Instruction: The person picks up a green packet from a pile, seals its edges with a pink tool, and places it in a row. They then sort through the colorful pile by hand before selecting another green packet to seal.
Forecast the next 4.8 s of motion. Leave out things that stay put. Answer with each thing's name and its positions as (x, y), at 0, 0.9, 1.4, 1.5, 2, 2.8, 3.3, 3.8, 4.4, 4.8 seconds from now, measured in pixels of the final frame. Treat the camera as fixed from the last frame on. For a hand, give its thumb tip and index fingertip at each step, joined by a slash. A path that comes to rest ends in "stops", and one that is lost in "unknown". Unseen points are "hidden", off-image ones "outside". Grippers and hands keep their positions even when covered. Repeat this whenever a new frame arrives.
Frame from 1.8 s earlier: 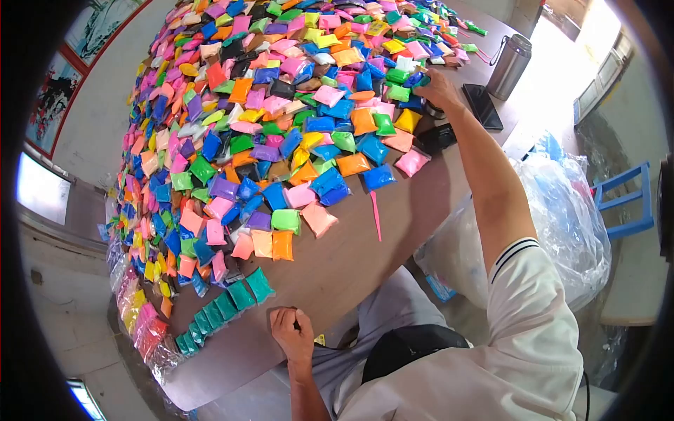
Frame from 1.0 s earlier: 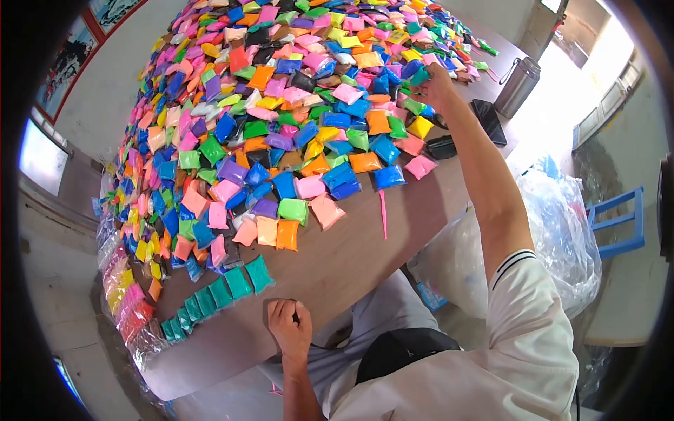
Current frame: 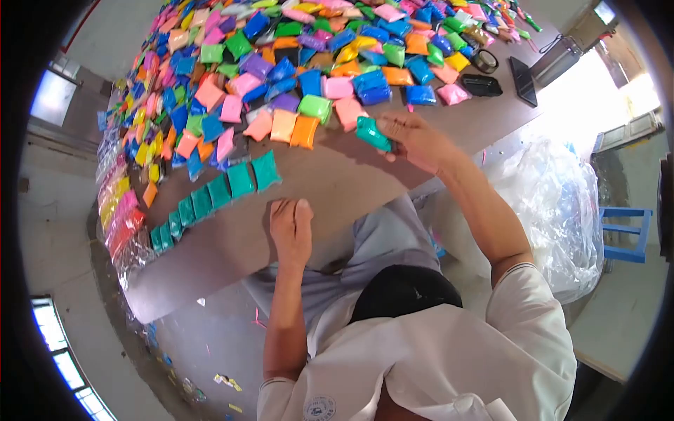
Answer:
teal green clay packet: (373, 134) (312, 204) (316, 208) (309, 210) (313, 206) (313, 206) (311, 210) (312, 206) (304, 213) (308, 213)
pink plastic sculpting tool: (411, 109) (411, 109) (411, 109) (411, 109) (409, 126) (359, 188) (338, 201) (345, 197) (326, 213) (338, 203)
left hand: (303, 203)/(304, 216) (322, 215)/(312, 211) (317, 216)/(311, 213) (313, 214)/(311, 214) (313, 209)/(313, 209) (314, 211)/(309, 214) (317, 212)/(308, 207) (318, 210)/(307, 203) (317, 215)/(306, 218) (318, 219)/(306, 219)
right hand: (377, 119)/(364, 125) (314, 205)/(313, 206) (319, 203)/(308, 198) (312, 202)/(304, 197) (404, 130)/(415, 130) (362, 196)/(347, 174) (345, 189)/(322, 198) (336, 199)/(332, 195) (320, 212)/(316, 205) (327, 200)/(322, 197)

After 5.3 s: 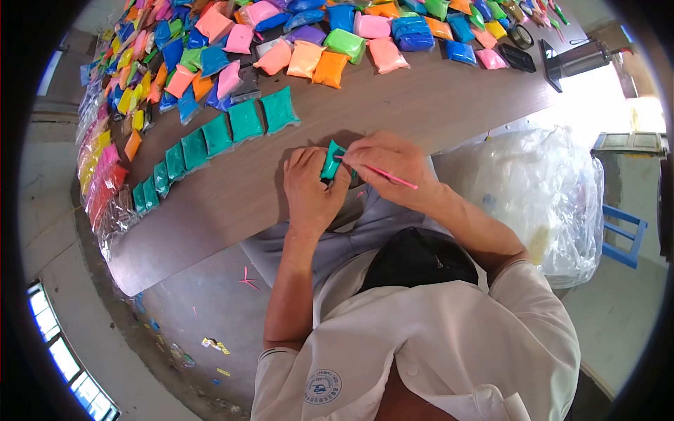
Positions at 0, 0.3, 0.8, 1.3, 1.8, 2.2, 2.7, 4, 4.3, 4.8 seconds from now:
teal green clay packet: (333, 161) (339, 160) (340, 161) (340, 165) (336, 164) (339, 153) (335, 142) (325, 147) (332, 147) (336, 149)
pink plastic sculpting tool: (377, 172) (386, 151) (369, 135) (367, 142) (376, 155) (365, 160) hidden (376, 167) (371, 153) (378, 149)
left hand: (344, 166)/(332, 161) (347, 165)/(332, 164) (347, 162)/(331, 160) (346, 163)/(331, 160) (341, 162)/(329, 161) (323, 158)/(325, 163) (334, 162)/(328, 154) (343, 168)/(335, 162) stops
right hand: (358, 163)/(352, 156) (361, 144)/(357, 138) (350, 136)/(344, 129) (348, 147)/(343, 141) (352, 157)/(349, 136) (342, 178)/(340, 150) (345, 153)/(324, 137) (343, 157)/(351, 175) (344, 148)/(348, 161) (344, 142)/(356, 160)

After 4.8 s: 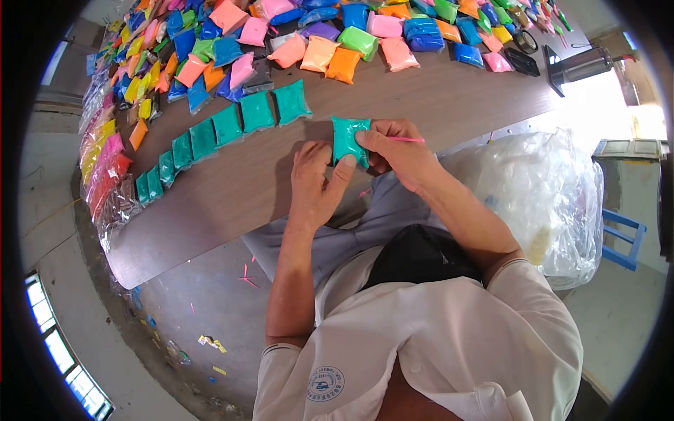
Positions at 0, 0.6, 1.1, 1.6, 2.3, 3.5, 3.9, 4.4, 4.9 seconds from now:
teal green clay packet: (350, 141) (348, 145) (341, 145) (343, 149) (344, 149) (350, 151) (351, 160) (346, 142) (340, 148)
pink plastic sculpting tool: (395, 139) (418, 144) (384, 150) (384, 148) (384, 147) (386, 148) (387, 134) (394, 139) (401, 163)
right hand: (359, 134)/(369, 152) (402, 129)/(394, 117) (363, 154)/(353, 147) (362, 145)/(360, 141) (361, 152)/(361, 150) (368, 142)/(370, 135) (362, 141)/(359, 143) (369, 131)/(363, 135) (377, 160)/(375, 158)

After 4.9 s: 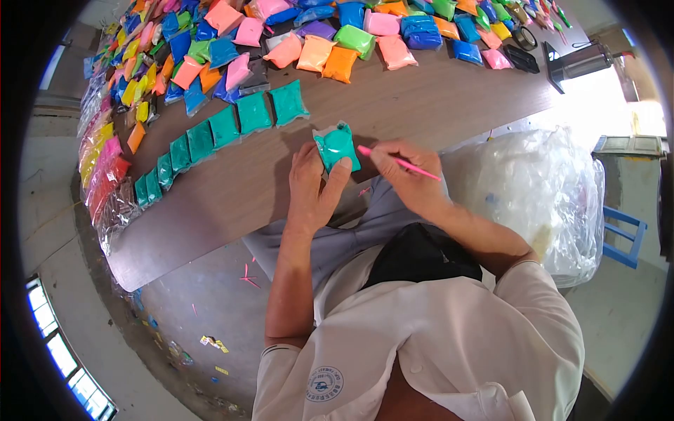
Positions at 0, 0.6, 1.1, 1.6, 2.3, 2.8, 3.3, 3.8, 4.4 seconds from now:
teal green clay packet: (337, 148) (341, 150) (341, 148) (334, 169) (328, 161) (331, 160) (341, 161) (345, 152) (342, 152)
pink plastic sculpting tool: (399, 163) (394, 131) (385, 123) (378, 138) (372, 130) (370, 157) (377, 169) (387, 157) (414, 120)
left hand: (350, 163)/(344, 159) (350, 162)/(345, 156) (332, 166)/(341, 153) (322, 160)/(333, 156) (308, 165)/(305, 144) (316, 153)/(327, 150) (326, 148)/(334, 154) (331, 147)/(331, 153) (345, 156)/(335, 157)
right hand: (375, 161)/(373, 158) (368, 130)/(366, 138) (367, 127)/(363, 135) (357, 153)/(350, 151) (340, 144)/(342, 144) (344, 148)/(346, 146) (352, 150)/(346, 139) (348, 152)/(346, 138) (398, 115)/(378, 110)

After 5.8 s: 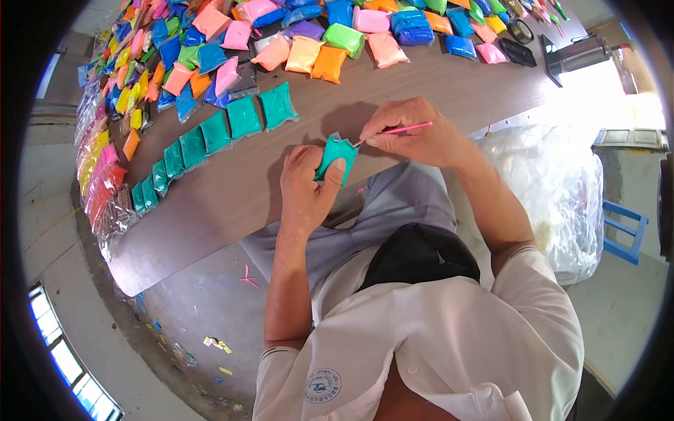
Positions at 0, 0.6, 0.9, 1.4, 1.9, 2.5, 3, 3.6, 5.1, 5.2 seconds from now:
teal green clay packet: (337, 158) (338, 162) (336, 163) (340, 163) (337, 163) (337, 165) (337, 165) (337, 165) (340, 171) (339, 172)
pink plastic sculpting tool: (393, 132) (383, 123) (387, 125) (388, 133) (385, 127) (378, 131) (369, 143) (388, 127) (379, 130) (379, 131)
left hand: (344, 162)/(324, 169) (343, 163)/(324, 169) (345, 164)/(330, 167) (350, 168)/(332, 170) (347, 166)/(331, 170) (347, 165)/(335, 166) (347, 166)/(336, 166) (345, 165)/(334, 168) (349, 174)/(333, 172) (349, 175)/(334, 171)
right hand: (372, 141)/(367, 135) (366, 146)/(363, 142) (363, 141)/(362, 142) (372, 151)/(370, 149) (365, 147)/(367, 148) (351, 140)/(353, 138) (345, 141)/(346, 138) (364, 137)/(355, 137) (352, 157)/(348, 157) (351, 159)/(348, 158)

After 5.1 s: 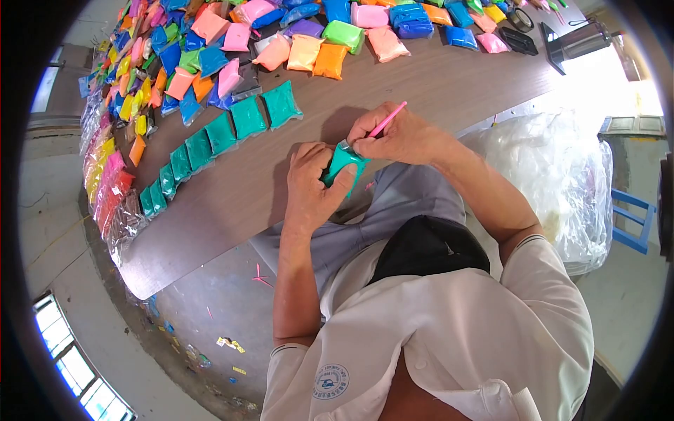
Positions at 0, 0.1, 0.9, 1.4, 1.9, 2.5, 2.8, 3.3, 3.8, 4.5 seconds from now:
teal green clay packet: (345, 166) (345, 167) (347, 169) (345, 168) (345, 166) (344, 169) (347, 173) (348, 177) (348, 181) (348, 182)
pink plastic sculpting tool: (383, 124) (383, 125) (375, 126) (372, 131) (380, 123) (373, 130) (377, 129) (374, 139) (377, 143) (380, 138)
left hand: (355, 169)/(339, 168) (355, 170)/(340, 167) (353, 167)/(338, 169) (353, 167)/(337, 170) (344, 163)/(332, 167) (346, 163)/(339, 166) (345, 163)/(337, 166) (345, 161)/(335, 168) (343, 160)/(337, 166) (337, 158)/(338, 160)
right hand: (357, 152)/(354, 152) (356, 154)/(353, 153) (355, 151)/(345, 149) (350, 155)/(345, 150) (347, 146)/(342, 147) (340, 148)/(341, 147) (345, 150)/(344, 154) (352, 159)/(348, 157) stops

